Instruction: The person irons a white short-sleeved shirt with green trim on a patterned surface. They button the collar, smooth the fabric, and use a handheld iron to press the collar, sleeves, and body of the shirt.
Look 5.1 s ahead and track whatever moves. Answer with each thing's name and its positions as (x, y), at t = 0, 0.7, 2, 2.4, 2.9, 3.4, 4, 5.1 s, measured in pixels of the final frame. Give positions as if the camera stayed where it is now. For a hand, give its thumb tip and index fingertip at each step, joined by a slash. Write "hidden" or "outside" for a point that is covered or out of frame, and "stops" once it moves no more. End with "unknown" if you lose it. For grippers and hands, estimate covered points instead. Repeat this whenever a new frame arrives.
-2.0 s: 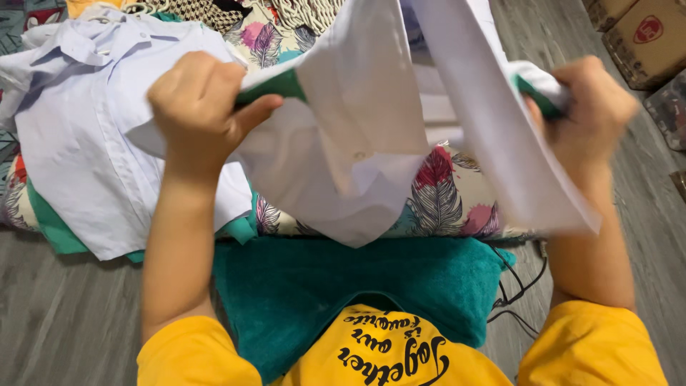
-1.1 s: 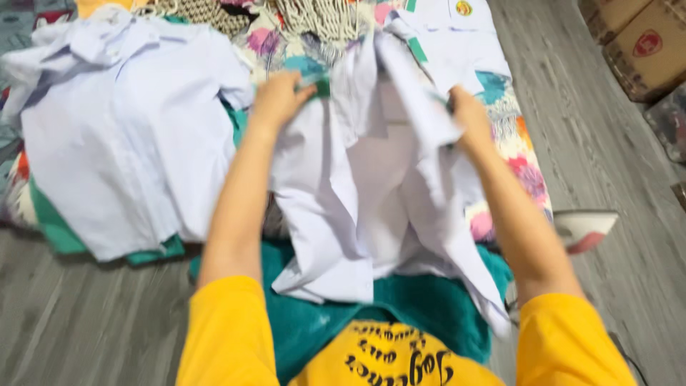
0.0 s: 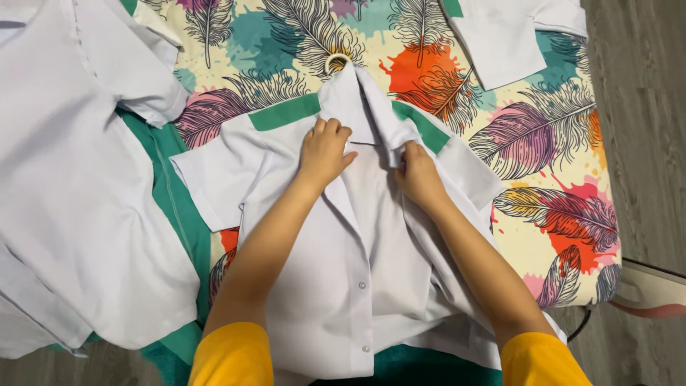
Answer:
left hand: (355, 155)/(349, 133) (344, 165)/(341, 155) (344, 150)/(347, 150) (344, 152)/(345, 152) (360, 144)/(355, 146) (356, 146)/(355, 149) (361, 159)/(354, 160) (361, 147)/(357, 144)
right hand: (393, 167)/(401, 149) (360, 168)/(367, 162) (369, 152)/(369, 159) (362, 155)/(361, 162) (360, 153)/(360, 161) (366, 156)/(359, 156) (356, 155)/(356, 154) (371, 157)/(371, 157)

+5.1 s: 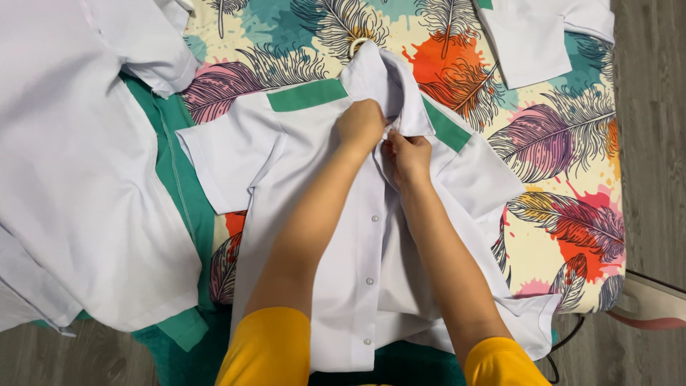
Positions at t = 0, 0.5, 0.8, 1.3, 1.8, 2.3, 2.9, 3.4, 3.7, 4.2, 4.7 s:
white shirt with green shoulder trim on a hanger: (375, 220) (376, 220) (379, 220) (379, 219) (381, 217) (382, 215) (388, 237) outside outside hidden hidden
left hand: (382, 119)/(378, 116) (387, 119)/(382, 119) (386, 120)/(384, 118) (381, 117)/(383, 116) (381, 110)/(379, 110) (371, 93)/(364, 101) (338, 65)/(322, 49) (441, 119)/(421, 91) (477, 188)/(437, 168) unknown
right hand: (392, 131)/(392, 131) (393, 127)/(394, 127) (390, 124)/(394, 125) (392, 123)/(387, 122) (389, 117)/(399, 120) (407, 104)/(409, 99) (485, 93)/(489, 64) outside unknown

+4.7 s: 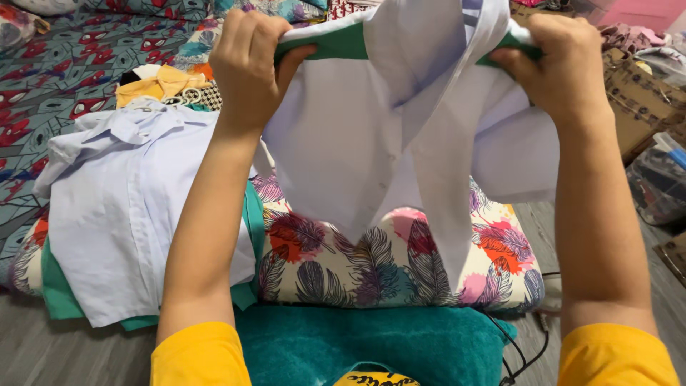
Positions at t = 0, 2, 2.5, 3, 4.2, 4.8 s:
white shirt with green shoulder trim on a hanger: (397, 134) (426, 123) (421, 128) (410, 139) (415, 143) (404, 138)
left hand: (313, 44)/(282, 32) (412, 190)/(408, 187) (384, 199)/(377, 193) (355, 43)/(323, 41) (354, 54)/(320, 42) (320, 38)/(296, 19)

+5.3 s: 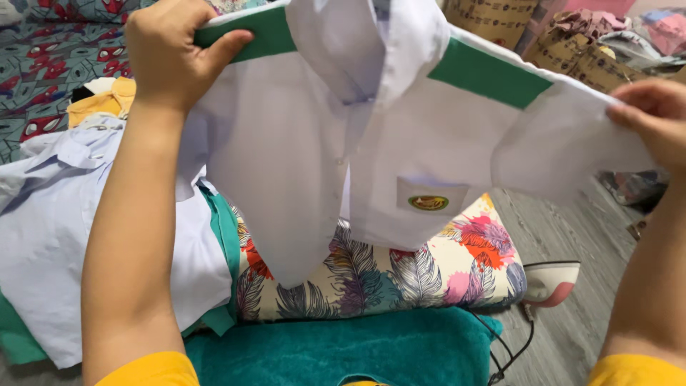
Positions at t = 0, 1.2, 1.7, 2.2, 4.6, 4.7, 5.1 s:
white shirt with green shoulder trim on a hanger: (359, 145) (424, 121) (407, 116) (401, 113) hidden (489, 97) (434, 93)
left hand: (241, 42)/(212, 32) (304, 49)/(274, 36) (401, 132)/(397, 112) (413, 124)/(401, 117) unknown
right hand: (610, 116)/(613, 109) (574, 43)/(575, 31) (578, 28)/(576, 16) (578, 9)/(576, 9) (505, 147)/(478, 129) (512, 124)/(501, 114) (481, 145)/(508, 146)

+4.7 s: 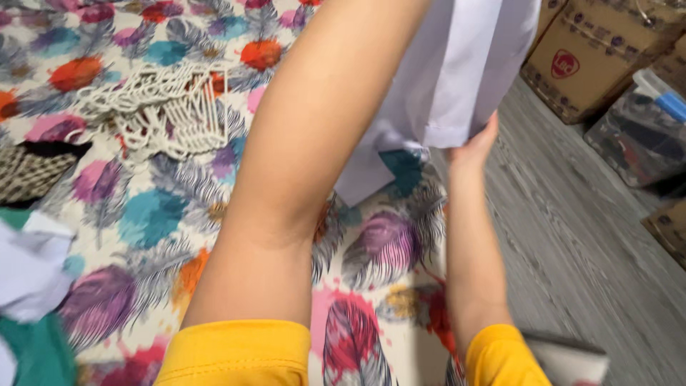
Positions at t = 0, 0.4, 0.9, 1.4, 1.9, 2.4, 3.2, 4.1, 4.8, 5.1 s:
white shirt with green shoulder trim on a hanger: (461, 75) (386, 67) (356, 117) (348, 119) (357, 123) (349, 121) (349, 121) (363, 131) (359, 152) (357, 147)
right hand: (494, 112)/(478, 96) (455, 128)/(489, 126) (452, 147)/(477, 142) (440, 144)/(468, 141) (459, 144)/(478, 136) (378, 135)/(394, 114) (358, 170)/(351, 149) (429, 167)/(431, 165) (442, 153)/(440, 144) (464, 137)/(468, 127)

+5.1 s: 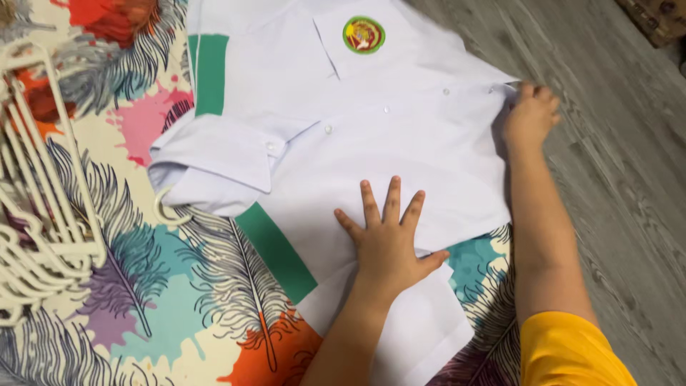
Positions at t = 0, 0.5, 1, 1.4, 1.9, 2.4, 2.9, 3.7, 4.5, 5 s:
white shirt with green shoulder trim on a hanger: (354, 150) (362, 147) (359, 134) (358, 134) (352, 135) (355, 138) (353, 118) stops
left hand: (443, 257)/(420, 195) (444, 240)/(422, 189) (349, 148)/(340, 130) (300, 112)/(293, 96) (316, 113)/(309, 98) (326, 105)/(316, 102) (320, 116)/(306, 88) (353, 170)/(320, 134) outside outside
right hand: (514, 110)/(521, 93) (409, 116)/(412, 81) (366, 163)/(361, 124) (365, 168)/(362, 127) (368, 133)/(361, 110) (358, 96)/(360, 86) (354, 106)/(348, 77) (355, 210)/(363, 160) outside/(369, 331) outside

